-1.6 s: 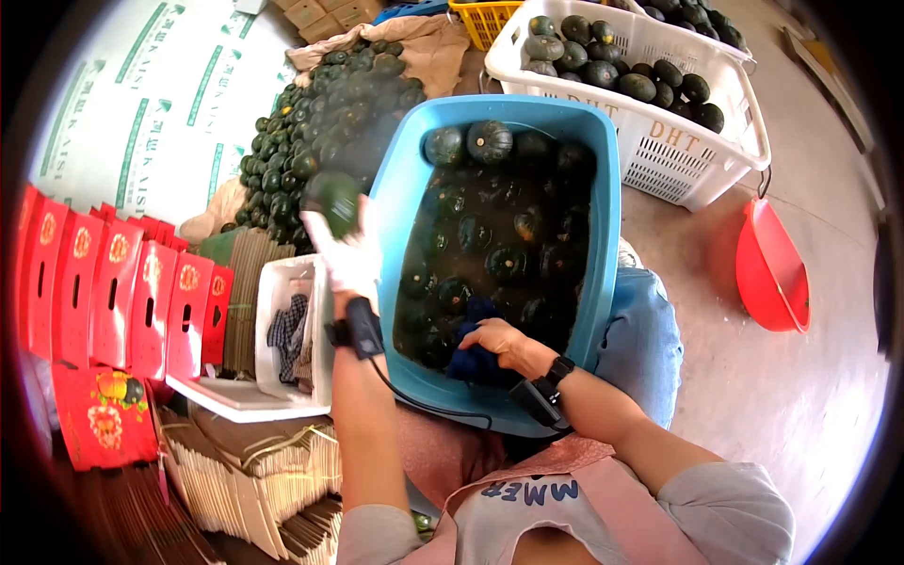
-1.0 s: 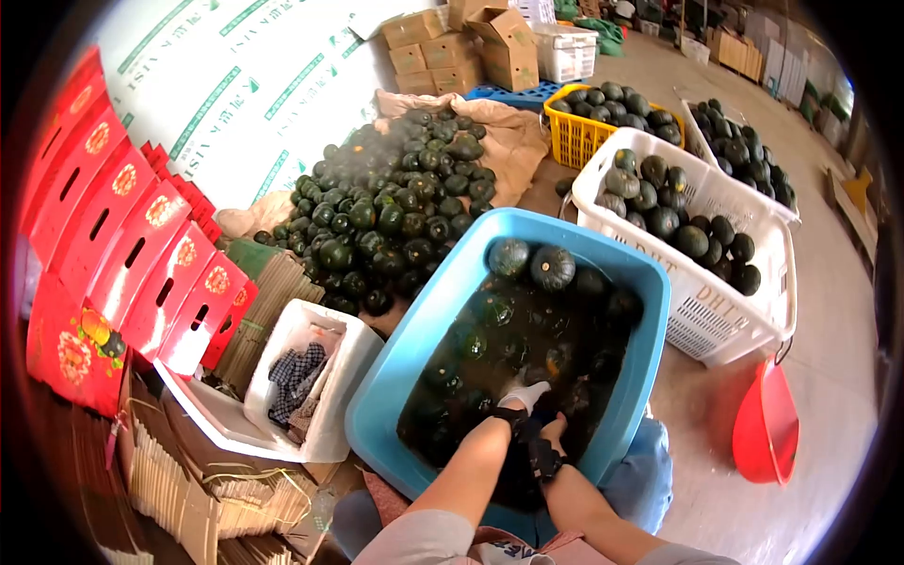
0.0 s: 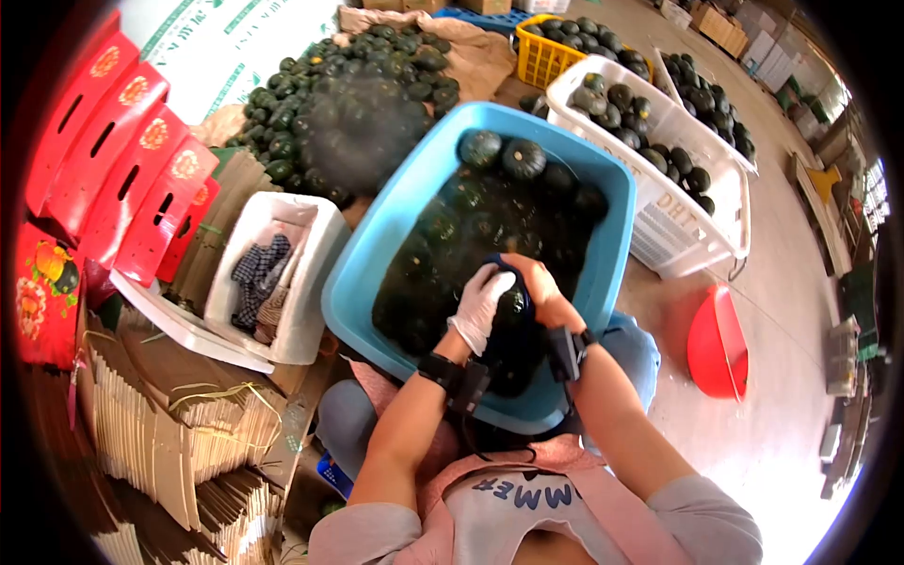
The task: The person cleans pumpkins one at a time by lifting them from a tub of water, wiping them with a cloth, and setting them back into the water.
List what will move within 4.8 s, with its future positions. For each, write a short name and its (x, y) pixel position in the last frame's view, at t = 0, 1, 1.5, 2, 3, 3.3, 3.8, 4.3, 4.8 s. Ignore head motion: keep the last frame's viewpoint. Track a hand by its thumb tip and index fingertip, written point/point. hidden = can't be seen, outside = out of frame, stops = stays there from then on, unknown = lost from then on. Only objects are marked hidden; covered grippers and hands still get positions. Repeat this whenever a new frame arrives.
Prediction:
blue cloth: (511, 280) (531, 314) (528, 316) (491, 313) (478, 272) (475, 261) (494, 267) (505, 254) (522, 260)
green pumpkin with orange patch: (507, 299) (515, 270) (509, 288) (463, 237) hidden hidden hidden hidden hidden
small dark green pumpkin: hidden hidden hidden hidden (513, 259) (456, 274) (497, 298) (474, 275) (493, 275)
left hand: (508, 273)/(510, 267) (506, 273)/(499, 253) (526, 297)/(505, 259) (473, 230)/(459, 225) (529, 239)/(525, 239) (448, 236)/(467, 245) (494, 263)/(513, 266) (469, 259)/(471, 248) (511, 280)/(495, 255)
right hand: (508, 252)/(495, 256) (561, 256)/(524, 247) (540, 266)/(514, 262) (509, 277)/(487, 284) (538, 244)/(518, 239) (475, 273)/(464, 268) (505, 254)/(495, 259) (502, 280)/(494, 261) (522, 263)/(510, 259)

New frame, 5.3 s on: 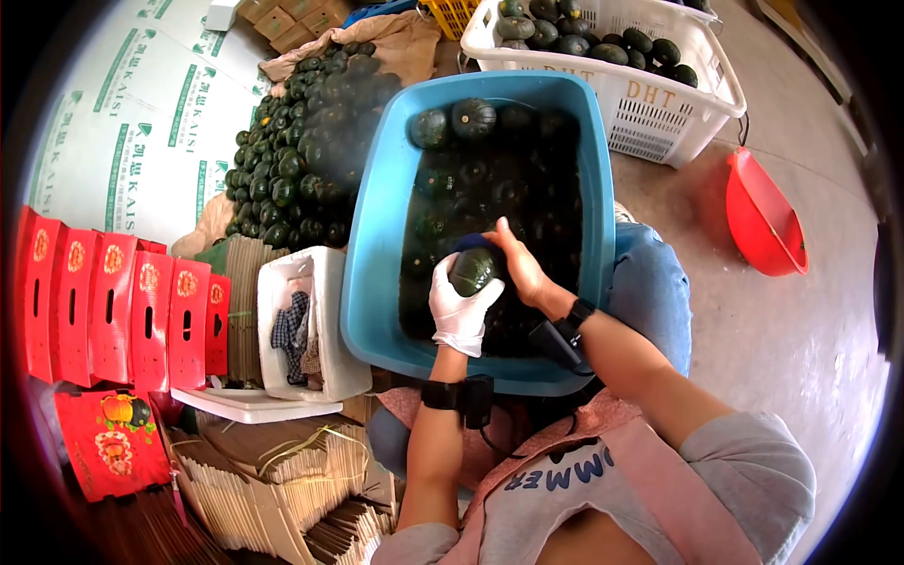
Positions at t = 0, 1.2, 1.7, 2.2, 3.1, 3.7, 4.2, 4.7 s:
blue cloth: (473, 243) (479, 258) (525, 285) (521, 287) (495, 305) (482, 266) (471, 235) (474, 285)
small dark green pumpkin: (475, 273) (486, 285) (478, 267) (500, 258) (336, 171) hidden hidden hidden
small dark green pumpkin: hidden hidden hidden hidden hidden hidden (454, 249) (479, 296)
left hand: (498, 275)/(458, 250) (455, 252)/(477, 239) (441, 258)/(454, 234) (522, 285)/(463, 250) (279, 183)/(330, 152) (452, 225)/(421, 204) (461, 223)/(444, 218) (448, 263)/(474, 251)
right hand: (501, 216)/(470, 237) (465, 228)/(459, 240) (499, 222)/(472, 241) (523, 221)/(488, 235) (487, 251)/(469, 266) (488, 293)/(492, 286) (457, 247)/(464, 237) (460, 256)/(455, 252)

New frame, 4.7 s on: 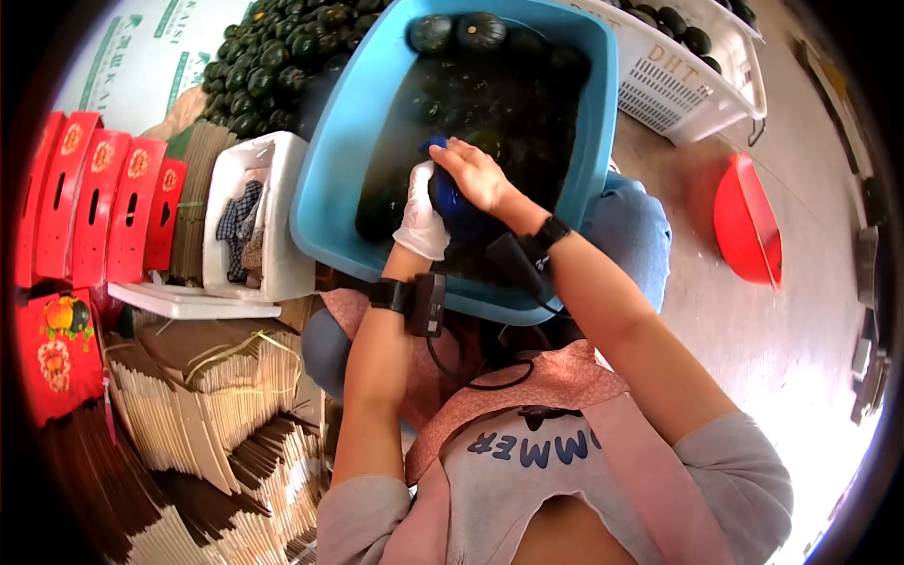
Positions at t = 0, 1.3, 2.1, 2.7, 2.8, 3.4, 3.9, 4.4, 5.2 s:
blue cloth: (446, 184) (477, 196) (442, 136) (482, 194) (474, 216) (486, 160) (483, 180) (457, 116) (449, 134)
small dark green pumpkin: (449, 198) (437, 178) (448, 172) (459, 179) (459, 166) (421, 161) hidden hidden hidden
small dark green pumpkin: hidden hidden hidden hidden hidden hidden hidden (415, 148) (446, 179)
left hand: (422, 155)/(454, 149) (462, 190)/(416, 121) (434, 145)/(444, 146) (407, 138)/(423, 129) (429, 134)/(426, 122) (441, 161)/(423, 129) (421, 143)/(383, 139) (384, 123)/(410, 126) (421, 141)/(445, 140)
right hand: (438, 147)/(433, 146) (445, 140)/(433, 148) (423, 151)/(438, 147) (488, 134)/(452, 144) (492, 141)/(452, 148) (517, 121)/(493, 127) (477, 167)/(481, 175) (451, 124)/(456, 134) (463, 126)/(440, 143)

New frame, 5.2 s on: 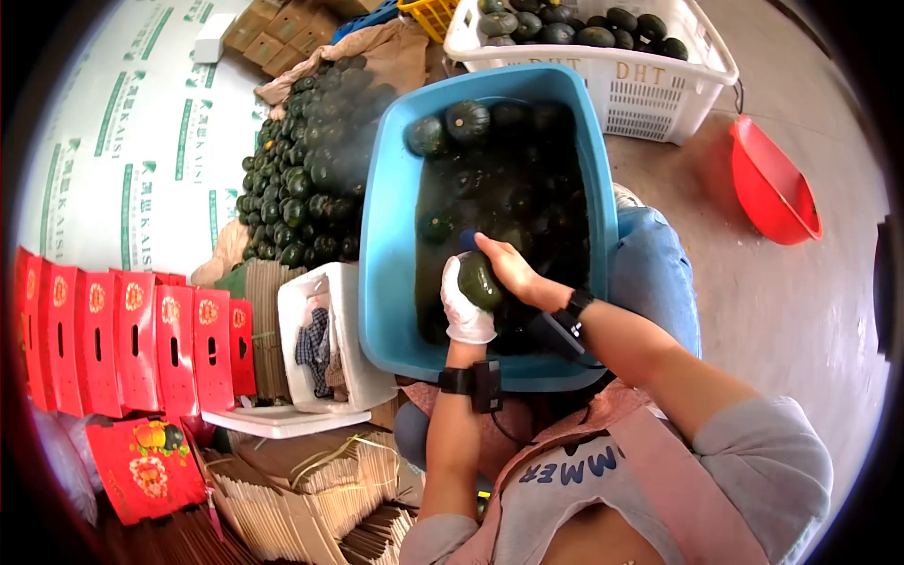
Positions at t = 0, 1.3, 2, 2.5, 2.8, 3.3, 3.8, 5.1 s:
blue cloth: (470, 240) (462, 278) (498, 236) (454, 290) (448, 254) hidden hidden (467, 242)
small dark green pumpkin: (480, 281) (460, 285) (475, 258) (442, 278) (457, 277) (307, 186) hidden hidden
left hand: (448, 256)/(468, 248) (443, 256)/(451, 255) (416, 257)/(433, 245) (408, 266)/(444, 251) (431, 265)/(454, 249) (358, 200)/(385, 195) (457, 213)/(426, 222) (409, 249)/(434, 234)
right hand: (479, 231)/(467, 248) (467, 294)/(458, 276) (482, 239)/(473, 233) (463, 307)/(453, 293) (448, 275)/(447, 267) (508, 291)/(520, 254) (522, 273)/(528, 269) (474, 256)/(462, 233)

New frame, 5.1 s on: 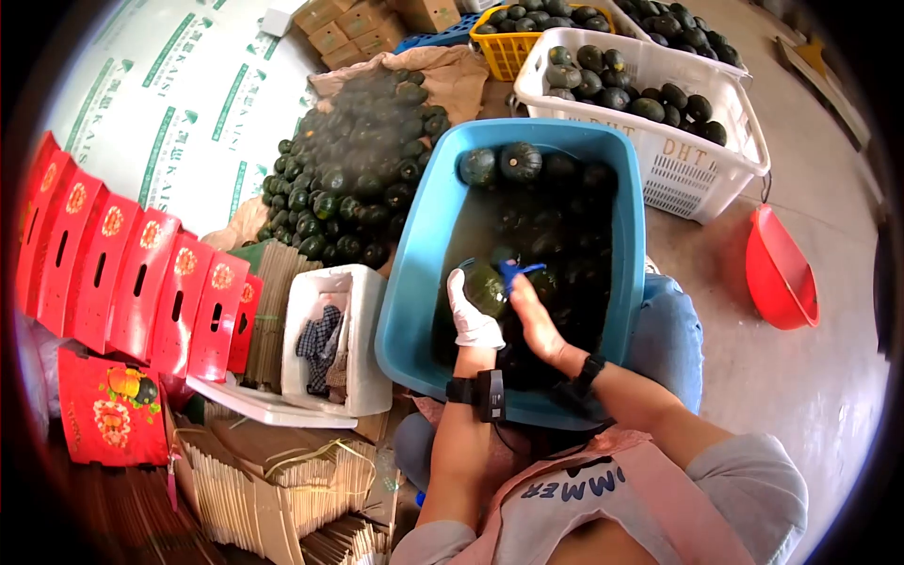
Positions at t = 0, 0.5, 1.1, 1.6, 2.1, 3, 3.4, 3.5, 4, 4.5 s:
blue cloth: (511, 274) (526, 269) (545, 263) (528, 277) (514, 289) hidden hidden hidden hidden (530, 296)
small dark green pumpkin: (482, 288) (527, 306) hidden hidden hidden hidden (534, 278) (549, 283) (531, 318) (482, 282)
left hand: (453, 268)/(479, 260) (528, 287)/(506, 266) (561, 284)/(538, 256) (564, 286)/(545, 257) (569, 288)/(551, 257) (579, 287)/(561, 254) (580, 296)/(566, 260) (575, 302)/(565, 265) (542, 340)/(527, 286) (455, 255)/(459, 263)
right hand: (517, 288)/(506, 265) (528, 262)/(513, 267) (515, 285)/(514, 270) (502, 297)/(496, 290) (519, 281)/(500, 290) (505, 305)/(521, 307) (568, 247)/(531, 254) (570, 262)/(540, 278) (548, 266)/(519, 297) (515, 279)/(524, 280)

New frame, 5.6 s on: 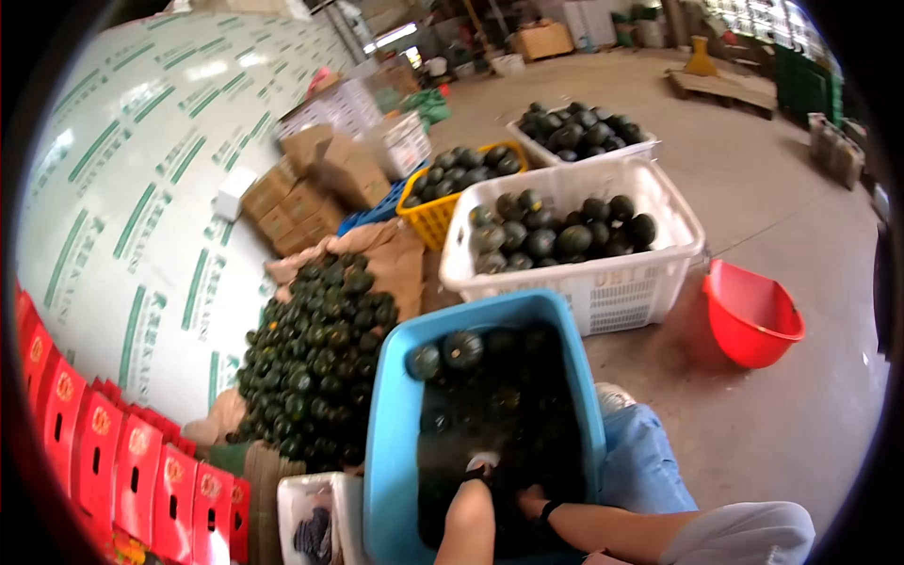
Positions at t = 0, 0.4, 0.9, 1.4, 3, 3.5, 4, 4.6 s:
blue cloth: hidden hidden hidden (482, 480) (471, 506) (466, 482) (463, 519) (471, 483)
green pumpkin with orange patch: hidden hidden (489, 447) (474, 508) (461, 518) (489, 512) (473, 527) (465, 513)
left hand: (498, 454)/(493, 450) (525, 423)/(495, 417) (495, 432)/(477, 427) (447, 487)/(461, 482) (421, 500)/(450, 483) (469, 502)/(473, 490) (454, 495)/(468, 489) (431, 506)/(450, 490)
right hand: (514, 487)/(517, 494) (514, 493)/(517, 496) (505, 490)/(506, 483) (465, 483)/(471, 489) (472, 529)/(462, 499) (468, 469)/(468, 481) (461, 542)/(456, 519) (468, 486)/(462, 488)

